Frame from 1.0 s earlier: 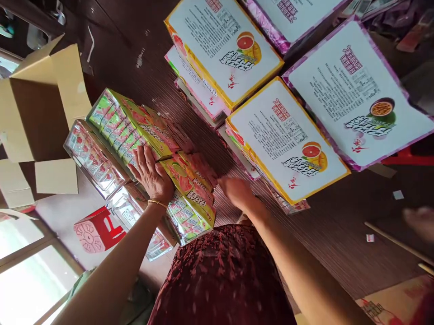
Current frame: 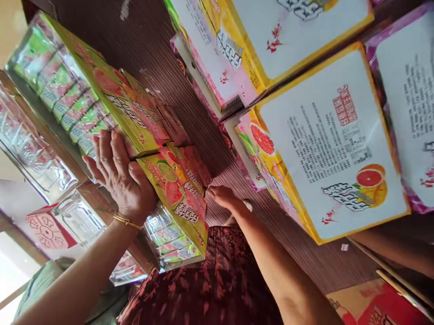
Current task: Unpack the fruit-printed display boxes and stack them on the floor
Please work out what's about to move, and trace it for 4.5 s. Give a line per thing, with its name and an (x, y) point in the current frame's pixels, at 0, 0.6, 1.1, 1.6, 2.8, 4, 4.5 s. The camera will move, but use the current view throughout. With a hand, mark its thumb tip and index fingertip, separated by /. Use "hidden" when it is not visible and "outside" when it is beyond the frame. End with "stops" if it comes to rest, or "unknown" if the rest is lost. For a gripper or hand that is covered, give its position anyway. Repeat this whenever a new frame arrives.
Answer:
small utility knife: (210, 189) (210, 192) (218, 203) (233, 224) outside (50, 160) (82, 167)
right hand: (210, 193)/(212, 196) (213, 189)/(214, 192) (208, 173)/(210, 175) (232, 228)/(226, 235) outside (8, 151)/(0, 124) (6, 153)/outside

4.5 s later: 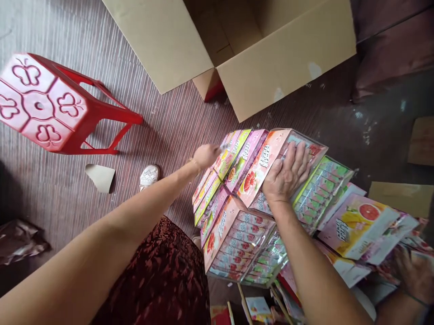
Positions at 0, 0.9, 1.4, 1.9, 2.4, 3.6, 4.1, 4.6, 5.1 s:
small utility knife: (220, 148) (217, 164) (218, 151) (218, 141) (204, 165) (221, 218) (208, 213) (194, 263) (205, 231)
left hand: (221, 150)/(218, 159) (216, 164)/(214, 169) (219, 152)/(218, 155) (217, 141)/(216, 143) (203, 166)/(200, 169) (217, 221)/(210, 226) (209, 218)/(205, 222) (193, 259)/(187, 263) (203, 230)/(201, 230)

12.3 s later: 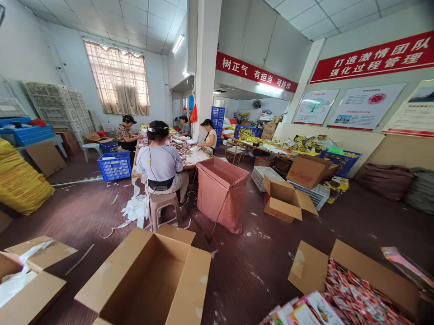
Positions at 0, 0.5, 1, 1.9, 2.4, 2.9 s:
small utility knife: hidden hidden outside outside outside (240, 290)

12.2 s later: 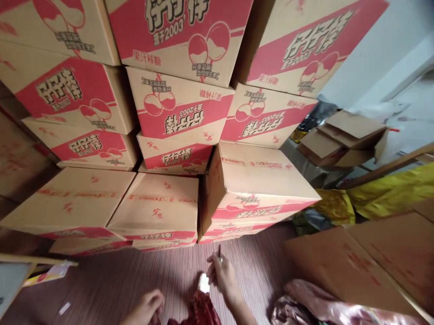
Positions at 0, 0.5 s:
small utility knife: (220, 255) (200, 238)
left hand: (167, 292)/(159, 307) (134, 265)/(136, 272)
right hand: (211, 250)/(207, 262) (198, 237)/(197, 242)

